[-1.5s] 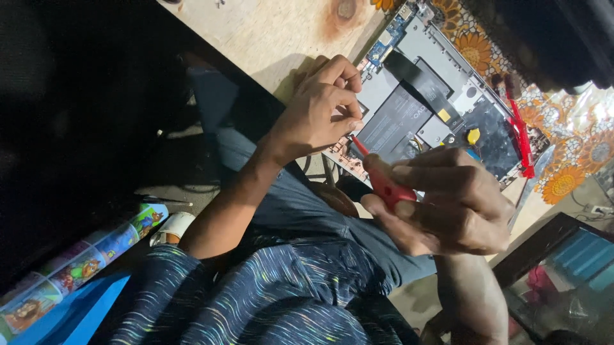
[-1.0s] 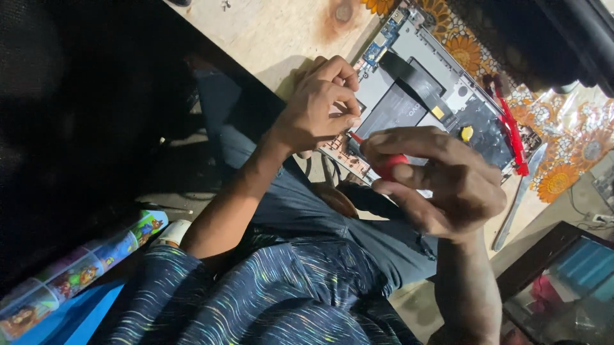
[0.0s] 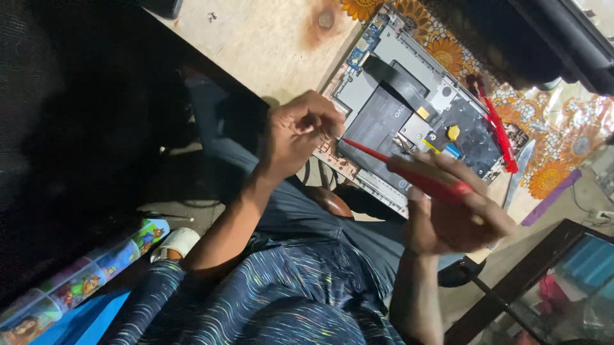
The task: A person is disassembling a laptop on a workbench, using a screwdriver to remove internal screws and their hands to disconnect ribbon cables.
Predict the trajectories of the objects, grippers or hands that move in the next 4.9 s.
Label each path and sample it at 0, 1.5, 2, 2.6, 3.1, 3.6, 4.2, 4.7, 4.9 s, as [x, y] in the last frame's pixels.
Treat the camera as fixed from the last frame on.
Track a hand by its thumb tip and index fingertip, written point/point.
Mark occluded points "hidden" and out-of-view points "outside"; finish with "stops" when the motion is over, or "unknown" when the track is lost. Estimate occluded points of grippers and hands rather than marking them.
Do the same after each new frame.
red screwdriver with tan grip: [414, 173] [456, 216] [454, 211] [511, 170] [465, 51] [444, 40] [429, 4] [421, 13] [416, 15]
left hand: [338, 125]/[340, 123] [366, 158]/[368, 147] [367, 157]/[369, 145] [378, 155]/[376, 143] [365, 95]/[361, 67] [360, 97]/[360, 66] stops
right hand: [418, 187]/[471, 205] [477, 251]/[537, 266] [476, 242]/[536, 258] [533, 197]/[605, 216] [489, 71]/[554, 57] [462, 51]/[517, 35] [437, 20]/outside [428, 30]/outside [423, 31]/outside

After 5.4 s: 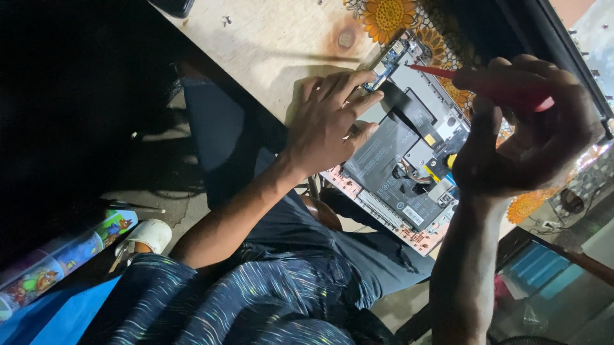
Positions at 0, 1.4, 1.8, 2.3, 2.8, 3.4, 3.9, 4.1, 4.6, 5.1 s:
red screwdriver with tan grip: [480, 82] [489, 130] [487, 130] [487, 137] [492, 129] [502, 96] [495, 90] [491, 90] stops
left hand: [378, 126]/[379, 93] [381, 95]/[385, 83] [380, 96]/[383, 85] [380, 98]/[388, 80] [381, 98]/[391, 77] [390, 102]/[395, 74] [393, 109]/[397, 76] stops
right hand: [492, 84]/[548, 84] [526, 154]/[599, 165] [522, 155]/[597, 168] [507, 170]/[594, 172] [517, 161]/[608, 166] [532, 117]/[600, 123] [520, 110]/[585, 111] [516, 110]/[578, 109] [515, 112]/[574, 114] [512, 111]/[573, 112]

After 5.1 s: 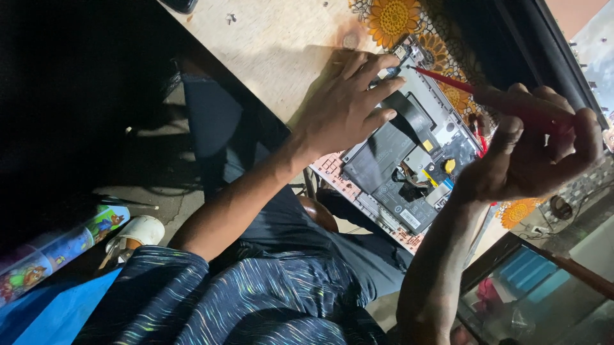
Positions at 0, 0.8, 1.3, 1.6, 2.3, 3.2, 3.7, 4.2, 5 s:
red screwdriver with tan grip: [492, 98] [491, 97] [491, 87] [491, 57] [477, 51] [486, 62] [483, 70] [487, 56] [486, 64]
right hand: [516, 118]/[577, 122] [516, 115]/[581, 118] [516, 102]/[582, 100] [520, 68]/[598, 47] [511, 44]/[541, 47] [524, 48]/[573, 33] [526, 29]/[572, 48] [524, 38]/[540, 22] [526, 27]/[522, 72]

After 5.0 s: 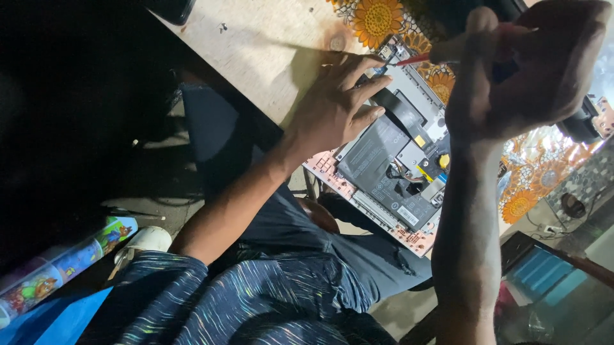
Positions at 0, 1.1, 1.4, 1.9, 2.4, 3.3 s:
red screwdriver with tan grip: [453, 51] [458, 42] [452, 28] [450, 32] [442, 48] [445, 68]
right hand: [482, 13]/[489, 58] outside/[506, 38] [479, 14]/[491, 22] [477, 7]/[490, 11] [482, 35]/[526, 23] [418, 59]/[445, 66]

